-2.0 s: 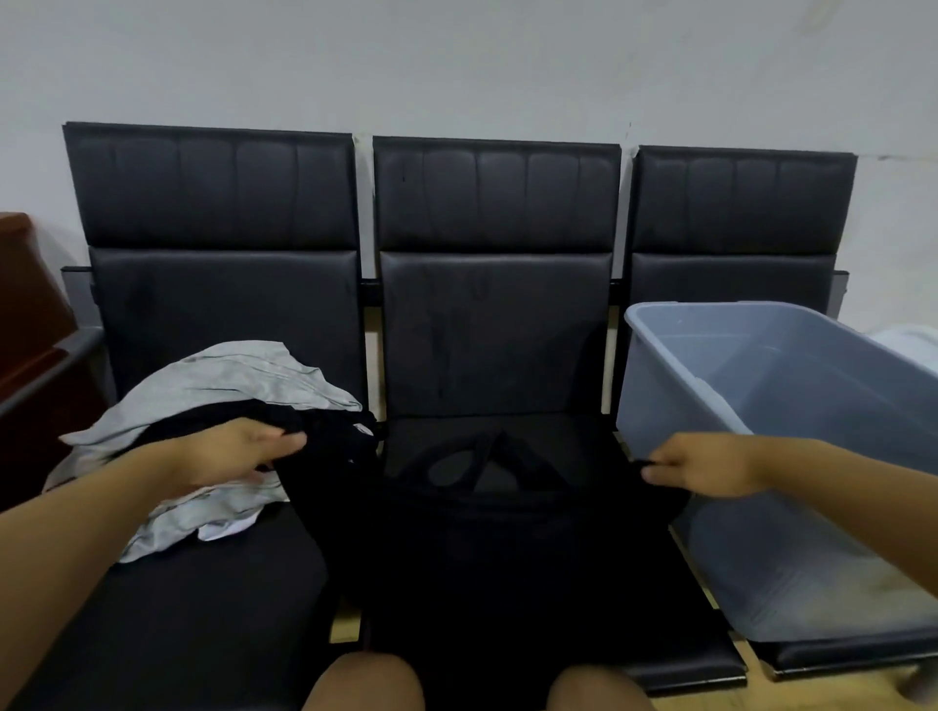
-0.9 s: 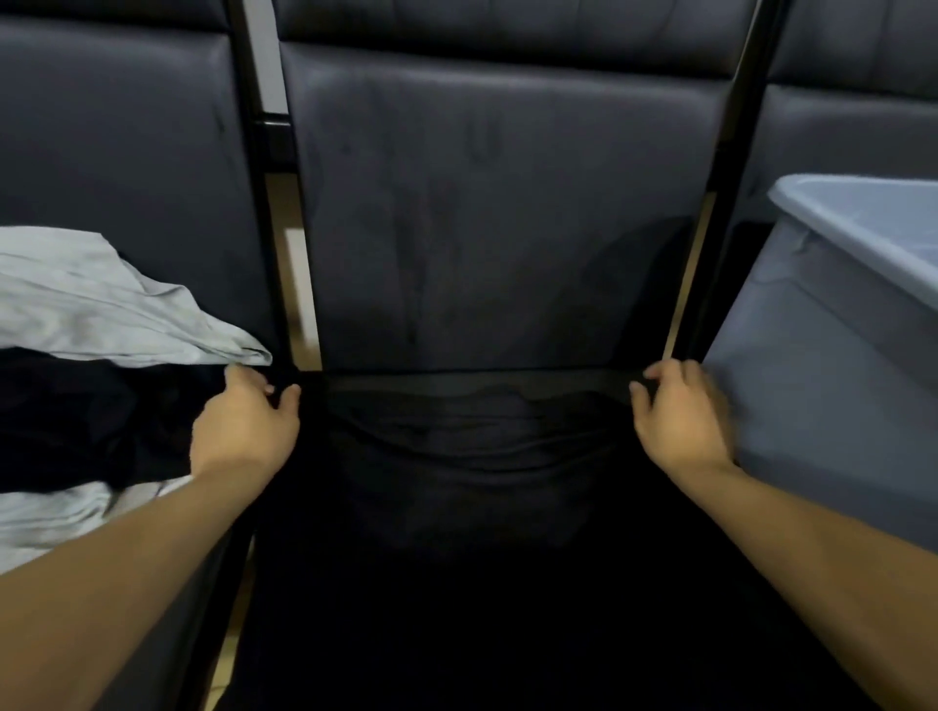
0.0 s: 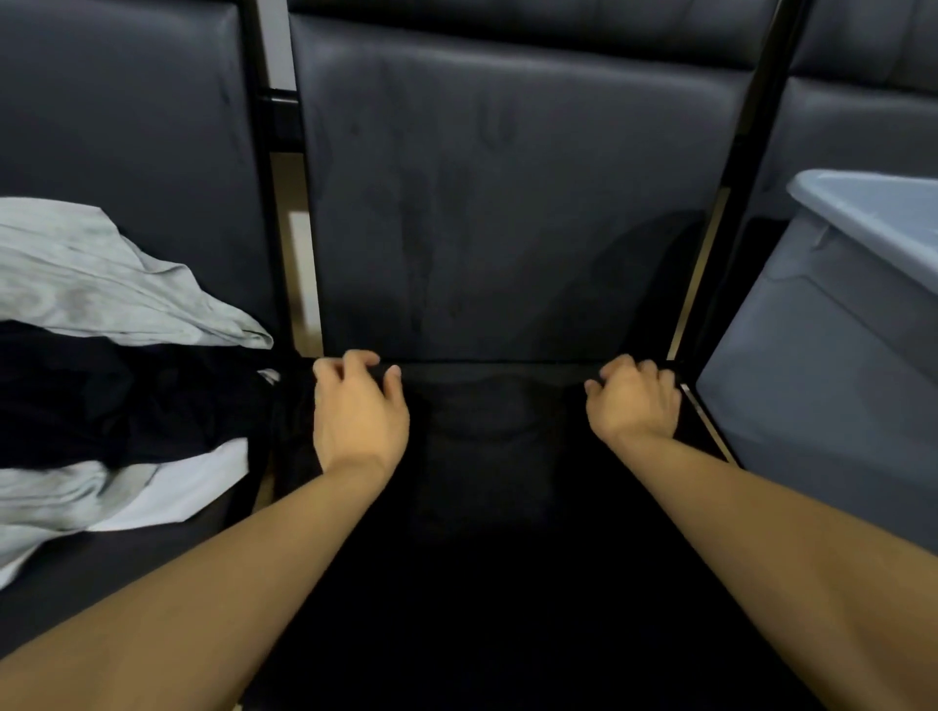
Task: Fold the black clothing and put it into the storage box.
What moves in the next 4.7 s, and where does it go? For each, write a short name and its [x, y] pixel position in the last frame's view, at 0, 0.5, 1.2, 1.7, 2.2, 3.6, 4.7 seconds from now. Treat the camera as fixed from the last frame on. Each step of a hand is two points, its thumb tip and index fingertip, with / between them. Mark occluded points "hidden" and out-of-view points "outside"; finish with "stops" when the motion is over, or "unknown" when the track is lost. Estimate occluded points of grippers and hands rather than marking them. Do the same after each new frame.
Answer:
black garment: [495, 542] [509, 556] [456, 639] [440, 620] [443, 626] [472, 645] [472, 616]
left hand: [392, 369]/[378, 364] [482, 572]/[477, 483] [329, 532]/[278, 487] [326, 604]/[274, 624] [230, 501]/[247, 469] [439, 675]/[419, 610] [435, 512]/[403, 503]
right hand: [596, 376]/[608, 374] [484, 446]/[481, 408] [558, 501]/[623, 471] [532, 577]/[577, 568] [623, 505]/[616, 451] [497, 625]/[492, 558] [539, 526]/[549, 530]

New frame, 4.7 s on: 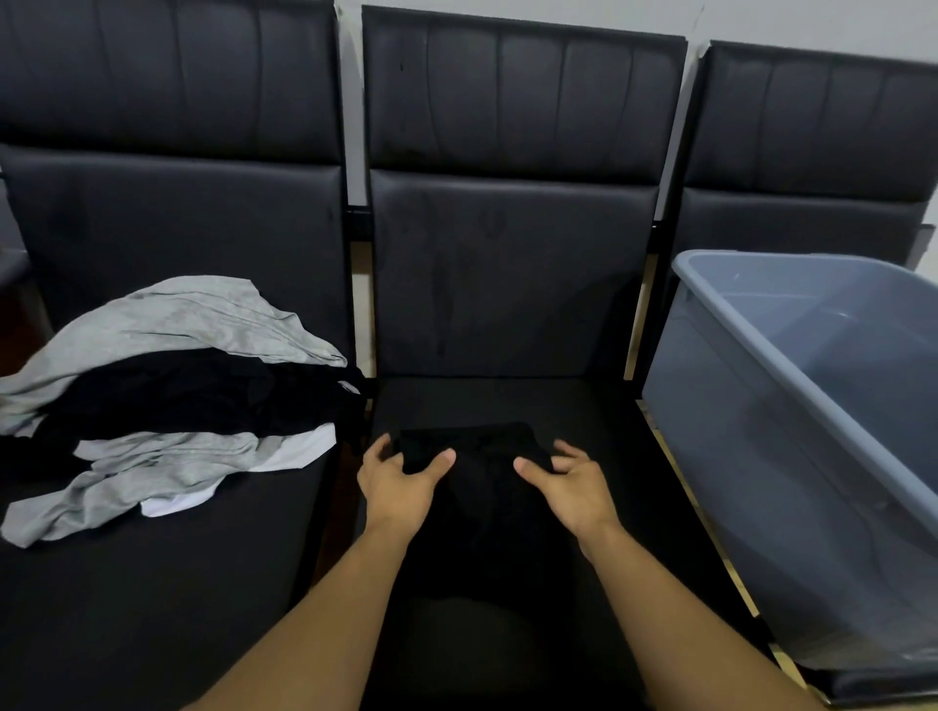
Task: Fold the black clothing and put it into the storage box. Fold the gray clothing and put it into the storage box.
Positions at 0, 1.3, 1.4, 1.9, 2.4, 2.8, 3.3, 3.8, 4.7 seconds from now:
black garment: [476, 510] [487, 534] [481, 533] [476, 533] [495, 508] [700, 337] [868, 306] [827, 390] [827, 390]
gray tank top: [176, 320] [176, 320] [176, 320] [176, 320] [176, 320] [176, 320] [176, 320] [176, 320] [147, 323]
left hand: [456, 447]/[438, 447] [479, 585]/[483, 586] [465, 559]/[463, 566] [448, 496]/[390, 497] [474, 488]/[457, 481] [671, 295]/[651, 288] [811, 271]/[808, 267] [759, 253]/[767, 264] [161, 360]/[150, 355]
right hand: [513, 459]/[522, 468] [488, 521]/[469, 502] [485, 525]/[476, 495] [520, 504]/[548, 517] [518, 483]/[537, 473] [741, 298]/[760, 277] [910, 272]/[880, 261] [829, 269]/[818, 279] [262, 367]/[262, 376]

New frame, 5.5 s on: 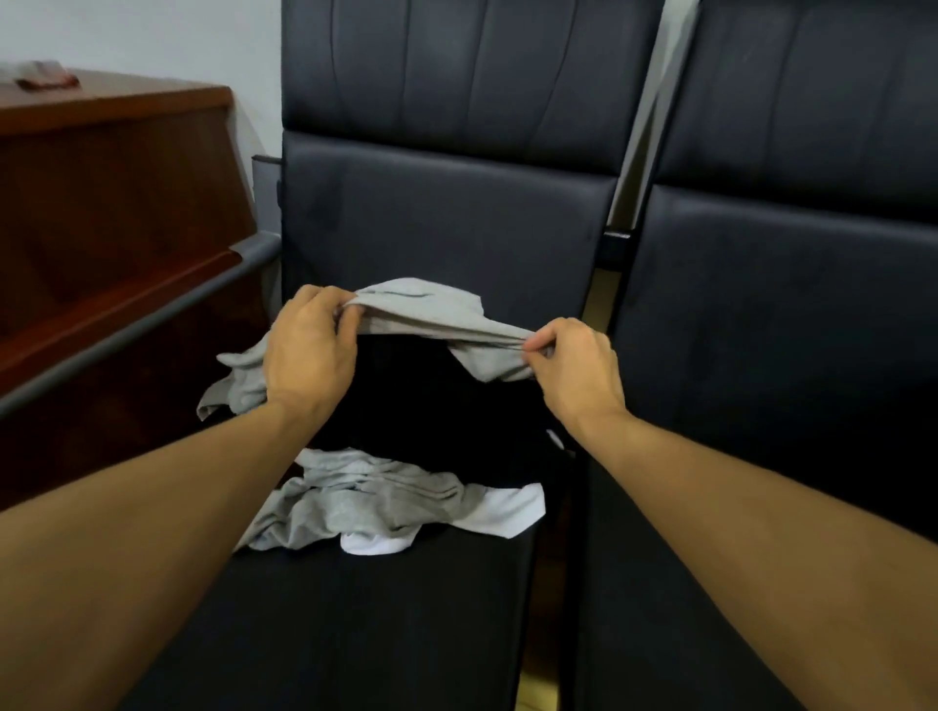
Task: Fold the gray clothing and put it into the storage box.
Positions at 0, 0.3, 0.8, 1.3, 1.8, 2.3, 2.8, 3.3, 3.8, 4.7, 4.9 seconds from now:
gray tank top: [410, 315] [559, 294] hidden hidden hidden hidden hidden hidden hidden hidden hidden
left hand: [354, 301]/[355, 303] [413, 196]/[411, 214] outside outside outside outside unknown
right hand: [533, 345]/[527, 346] [727, 228]/[686, 230] unknown

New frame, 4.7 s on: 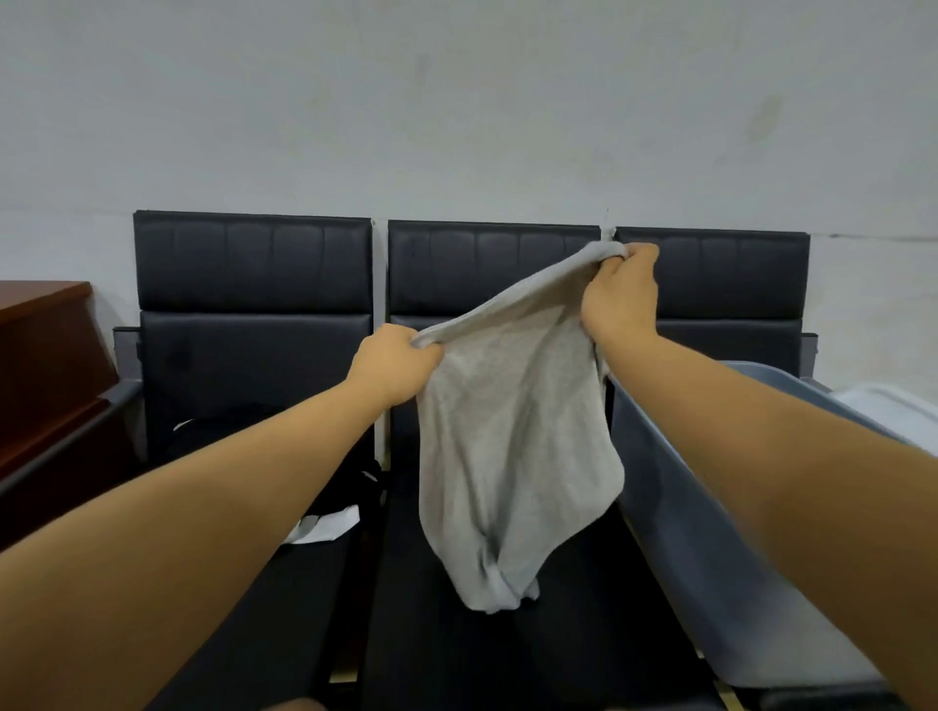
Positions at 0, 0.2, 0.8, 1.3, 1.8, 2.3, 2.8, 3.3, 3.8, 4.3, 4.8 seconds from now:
gray tank top: [516, 425] [514, 428] [512, 426] [471, 529] [481, 576] [478, 584] [483, 571] [486, 590] [490, 619] [480, 454] [493, 324]
left hand: [437, 348]/[419, 374] [438, 335]/[424, 354] [418, 317]/[414, 361] [408, 451]/[385, 457] [404, 553]/[373, 549] [406, 604]/[377, 616] [450, 615]/[441, 616] [402, 646]/[397, 671] [379, 585]/[381, 587] [404, 333]/[412, 343] [384, 182]/[384, 204]
right hand: [624, 254]/[615, 256] [601, 246]/[605, 245] [527, 253]/[554, 225] [459, 423]/[459, 396] [550, 515]/[548, 507] [568, 619]/[603, 630] [572, 579]/[576, 595] [603, 634]/[613, 648] [625, 533]/[642, 554] [571, 323]/[569, 336] [653, 193]/[663, 214]

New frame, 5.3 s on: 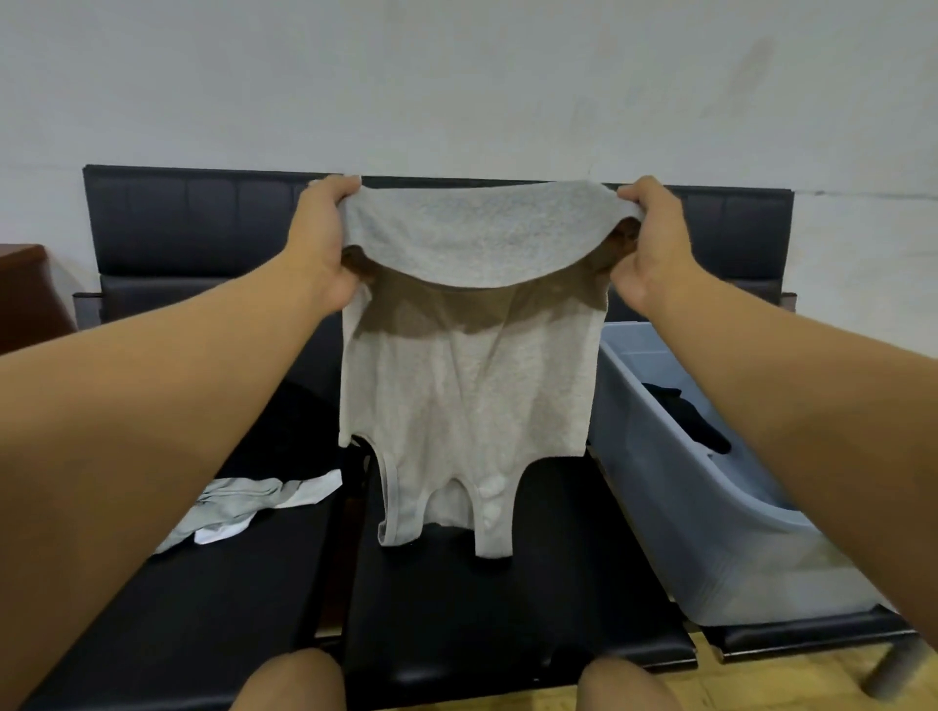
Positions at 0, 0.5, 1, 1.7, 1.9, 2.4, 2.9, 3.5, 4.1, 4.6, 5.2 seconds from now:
gray tank top: [472, 352] [470, 249] [470, 425] [473, 524] [467, 513] [469, 520] [464, 515] [471, 514] [456, 546] [453, 523] [454, 530]
left hand: [368, 186]/[381, 197] [364, 106]/[365, 121] [359, 391]/[363, 396] [344, 443]/[353, 443] [346, 429]/[352, 429] [377, 445]/[379, 444] [376, 444]/[368, 437] [454, 531]/[450, 494] [406, 516]/[420, 484] [401, 513]/[378, 523] [407, 493]/[401, 506]
right hand: [613, 197]/[619, 209] [608, 119]/[628, 134] [595, 360]/[593, 368] [617, 443]/[606, 449] [596, 429]/[582, 434] [549, 437]/[530, 438] [540, 439]/[542, 437] [503, 494]/[514, 473] [485, 517]/[511, 525] [516, 498]/[551, 514] [507, 504]/[515, 519]

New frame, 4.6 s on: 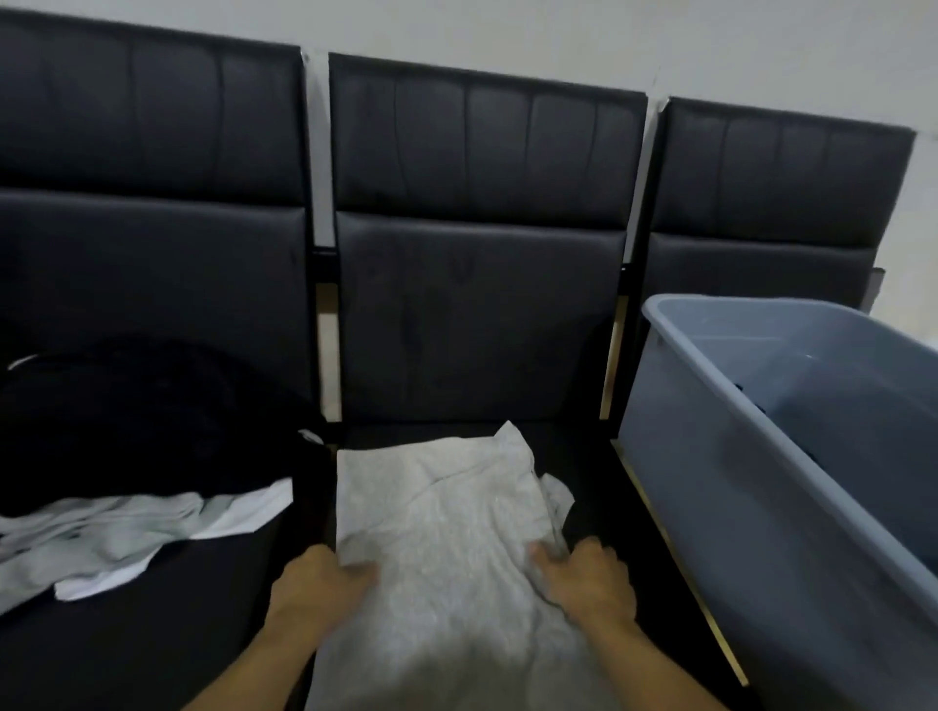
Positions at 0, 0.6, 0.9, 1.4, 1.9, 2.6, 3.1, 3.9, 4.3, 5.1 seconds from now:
gray tank top: [447, 572] [448, 589] [447, 579] [446, 578] [450, 625] [434, 625] [435, 639] [433, 549] [438, 604] [439, 619]
left hand: [372, 560]/[338, 574] [381, 536]/[373, 556] [371, 495]/[374, 498] [336, 504]/[342, 454] [332, 565]/[313, 532] [398, 612]/[410, 569] [403, 610]/[371, 614] [380, 512]/[378, 474] [381, 566]/[360, 519] [398, 570]/[411, 541]
right hand: [535, 537]/[578, 554] [523, 546]/[533, 567] [530, 500]/[528, 499] [538, 493]/[553, 467] [546, 552]/[568, 531] [447, 632]/[447, 596] [459, 606]/[497, 603] [462, 518]/[476, 487] [470, 574]/[505, 543] [461, 567]/[469, 565]

